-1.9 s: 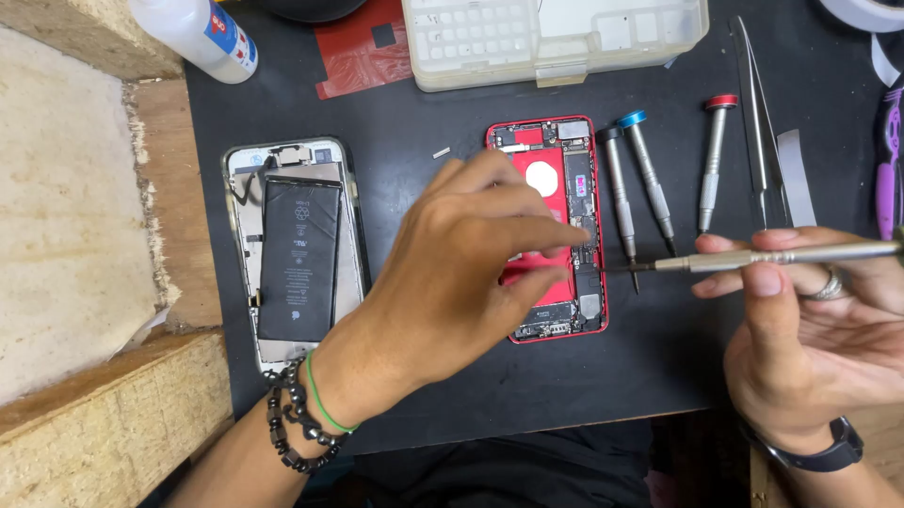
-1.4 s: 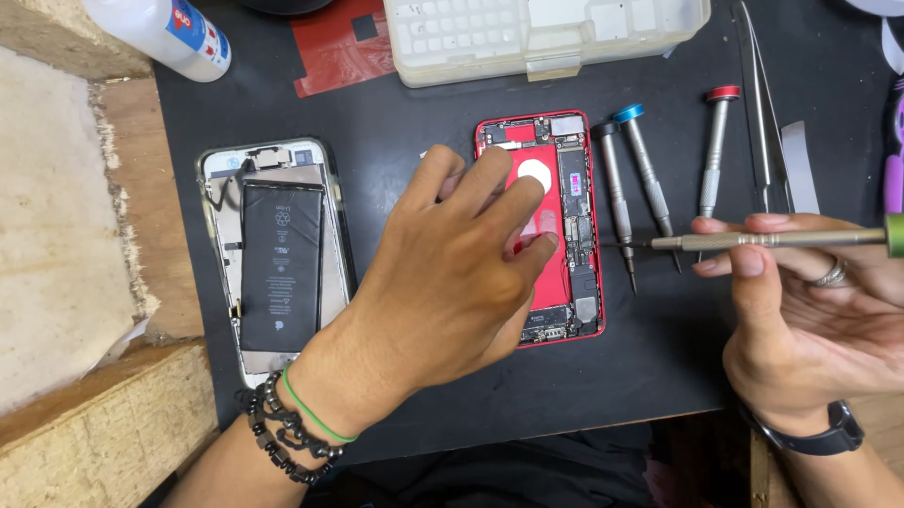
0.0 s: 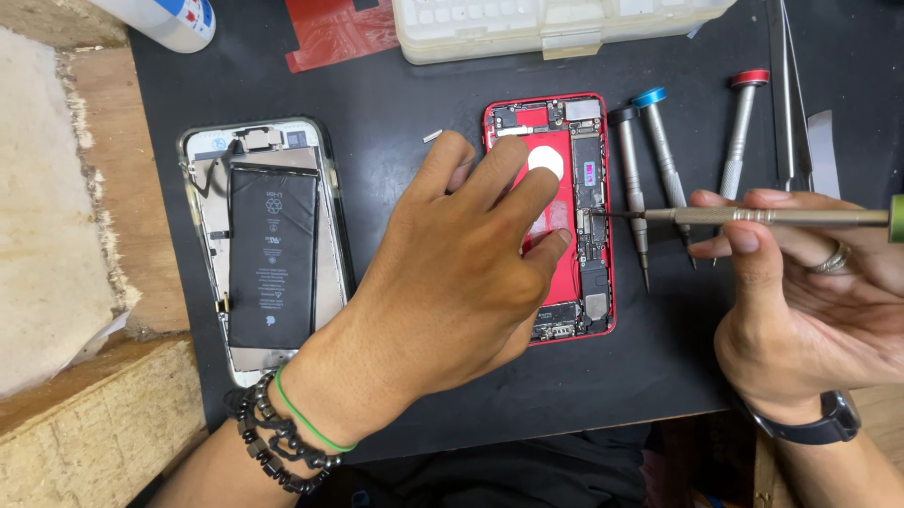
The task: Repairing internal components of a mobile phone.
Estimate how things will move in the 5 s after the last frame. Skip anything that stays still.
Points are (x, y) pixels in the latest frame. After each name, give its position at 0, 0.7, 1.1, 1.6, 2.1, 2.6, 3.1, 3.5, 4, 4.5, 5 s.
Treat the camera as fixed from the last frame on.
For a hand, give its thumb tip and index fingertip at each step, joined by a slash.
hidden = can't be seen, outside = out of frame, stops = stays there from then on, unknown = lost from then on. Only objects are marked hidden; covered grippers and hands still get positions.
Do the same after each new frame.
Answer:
green-capped precision screwdriver: (763, 216) (751, 214) (744, 217) (739, 235) (713, 231) (691, 226) (696, 215) (704, 209) (709, 212) (767, 238) (879, 179)
left hand: (523, 249)/(500, 274) (521, 256)/(499, 274) (522, 255)/(499, 273) (519, 261)/(501, 276) (512, 272)/(497, 284) (515, 274)/(501, 282) (527, 271)/(510, 275) (525, 261)/(508, 284) (540, 266)/(529, 273) (532, 277)/(546, 272) (540, 292)/(596, 297)
right hand: (748, 206)/(775, 227) (730, 200)/(730, 235) (726, 206)/(741, 234) (719, 230)/(894, 249) (682, 229)/(898, 290) (679, 224)/(819, 227) (655, 199)/(842, 205) (654, 195)/(784, 194) (649, 210)/(846, 195) (675, 215)/outside (839, 148)/outside

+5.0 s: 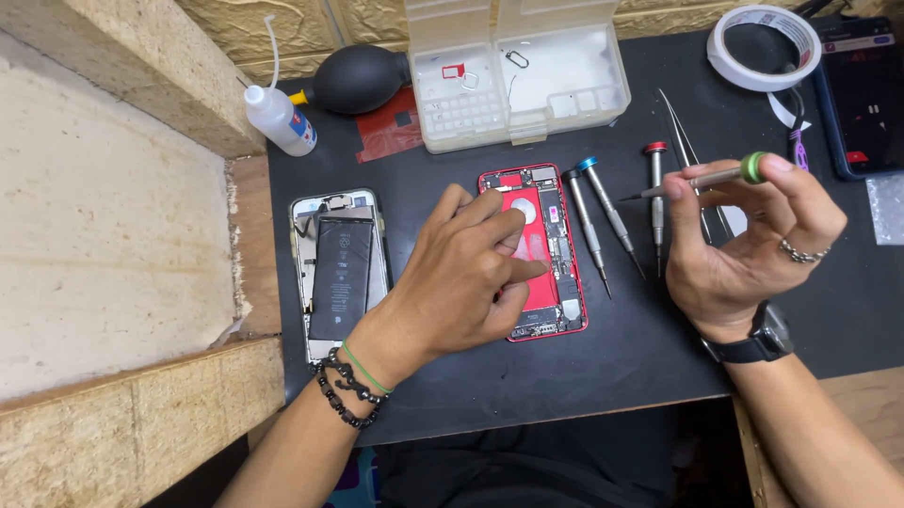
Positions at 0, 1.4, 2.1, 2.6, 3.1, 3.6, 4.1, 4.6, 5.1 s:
left hand: (509, 271)/(549, 276) (514, 272)/(514, 267) (518, 271)/(519, 271) (520, 276)/(507, 275) (517, 275)/(513, 268) (522, 270)/(515, 260) (519, 261)/(505, 264) (521, 264)/(510, 255) (531, 278)/(515, 261)
right hand: (678, 171)/(766, 170) (694, 178)/(768, 154) (684, 171)/(756, 154) (682, 173)/(750, 158) (684, 173)/(716, 190) (683, 172)/(706, 188) (683, 175)/(702, 188) (683, 175)/(700, 192) (688, 183)/(728, 109)

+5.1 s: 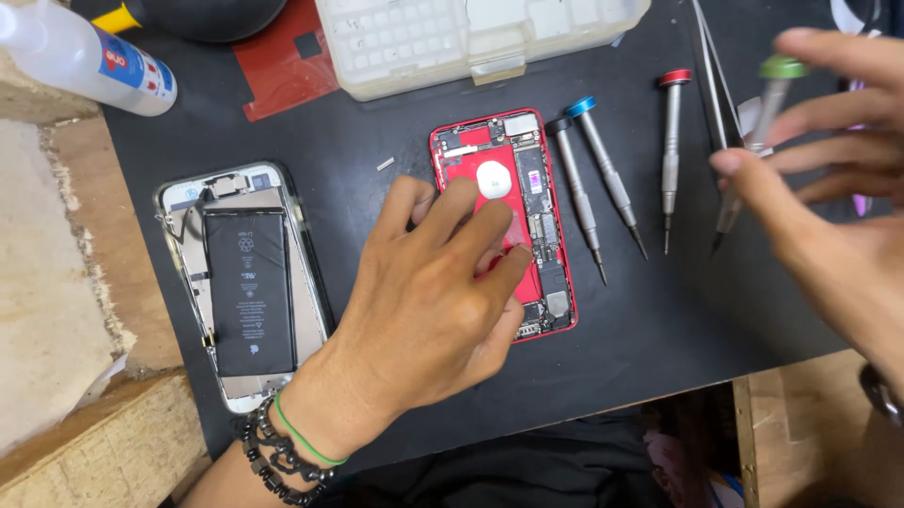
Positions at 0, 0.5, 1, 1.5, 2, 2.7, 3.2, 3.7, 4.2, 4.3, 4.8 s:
green-capped precision screwdriver: (750, 152) (697, 203) (663, 172) stops
red-capped precision screwdriver: (670, 159) (662, 171) (606, 172) stops
left hand: (512, 288)/(491, 272) (498, 295)/(474, 297) (497, 280)/(470, 287) (503, 276)/(481, 272) (496, 281)/(477, 271) (503, 269)/(471, 283) (501, 264)/(478, 294) (499, 267)/(474, 298) (494, 264)/(473, 300) (497, 267)/(478, 296) (491, 279)/(470, 287)
right hand: (719, 149)/(790, 38) (693, 186)/(717, 109) (565, 252)/(541, 248) (581, 232)/(529, 251) (581, 225)/(529, 245) (598, 229)/(533, 244) (582, 231)/(524, 247) (615, 221)/(542, 236) (615, 221)/(533, 252) (606, 223)/(529, 256) (613, 226)/(529, 253)

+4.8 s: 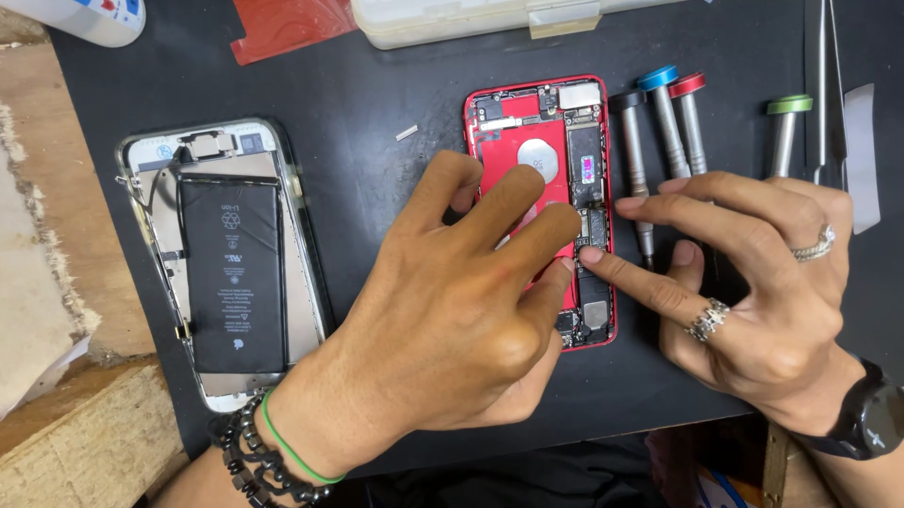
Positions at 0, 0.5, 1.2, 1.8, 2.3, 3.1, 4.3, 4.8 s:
left hand: (539, 286)/(511, 294) (534, 289)/(496, 302) (536, 303)/(530, 308) (545, 284)/(512, 295) (535, 266)/(499, 297) (568, 270)/(537, 293) (585, 250)/(531, 293) (569, 265)/(537, 288)
right hand: (700, 234)/(583, 253) (704, 234)/(584, 255) (707, 223)/(584, 256) (708, 226)/(585, 254) (712, 230)/(587, 254) (716, 229)/(592, 249) (645, 266)/(599, 264) (646, 271)/(592, 259)

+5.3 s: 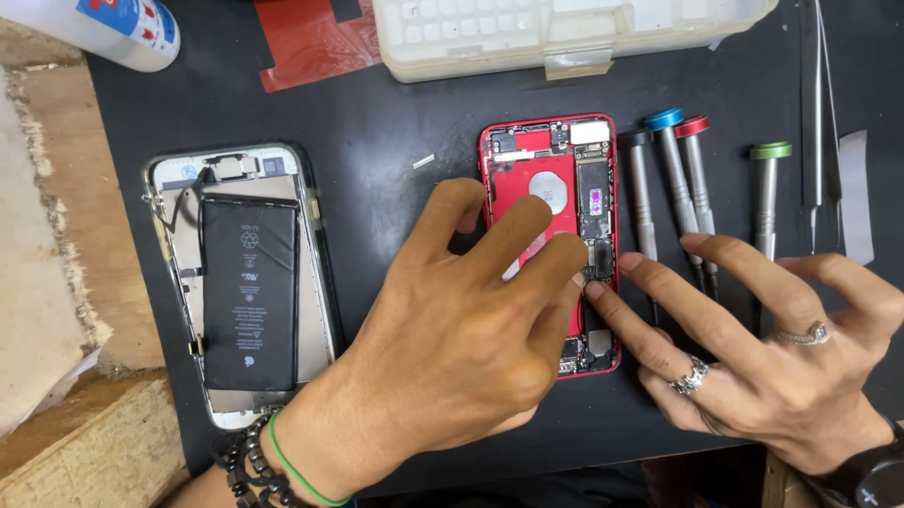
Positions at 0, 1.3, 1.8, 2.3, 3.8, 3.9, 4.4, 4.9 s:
left hand: (561, 274)/(530, 302) (576, 293)/(536, 329) (572, 295)/(540, 338) (564, 293)/(551, 334) (573, 295)/(525, 336) stops
right hand: (647, 341)/(591, 275) (663, 348)/(601, 287) (662, 366)/(601, 297) (651, 363)/(604, 293) (641, 386)/(594, 292) (643, 384)/(590, 291) (650, 383)/(605, 288) (660, 382)/(610, 288)

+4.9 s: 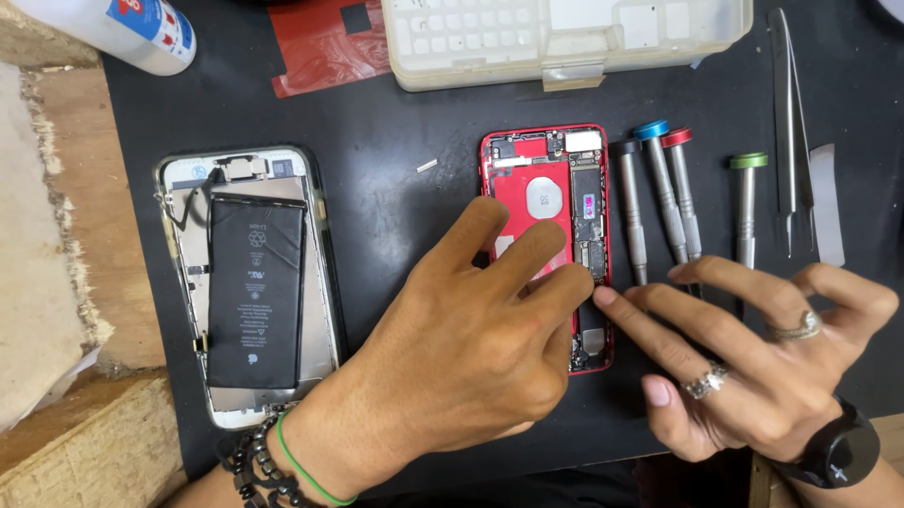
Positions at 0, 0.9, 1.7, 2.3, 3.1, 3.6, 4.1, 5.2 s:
left hand: (568, 289)/(524, 331) (566, 291)/(528, 333) (560, 301)/(526, 334) (571, 298)/(527, 333) (551, 307)/(530, 320) (557, 313)/(552, 309) (557, 306)/(570, 296) (477, 161)/(418, 257)
right hand: (654, 376)/(604, 287) (626, 363)/(589, 287) (656, 363)/(603, 288) (637, 367)/(595, 285) (670, 379)/(600, 297) (791, 396)/(675, 284) (824, 385)/(720, 286) (773, 208)/(830, 124)

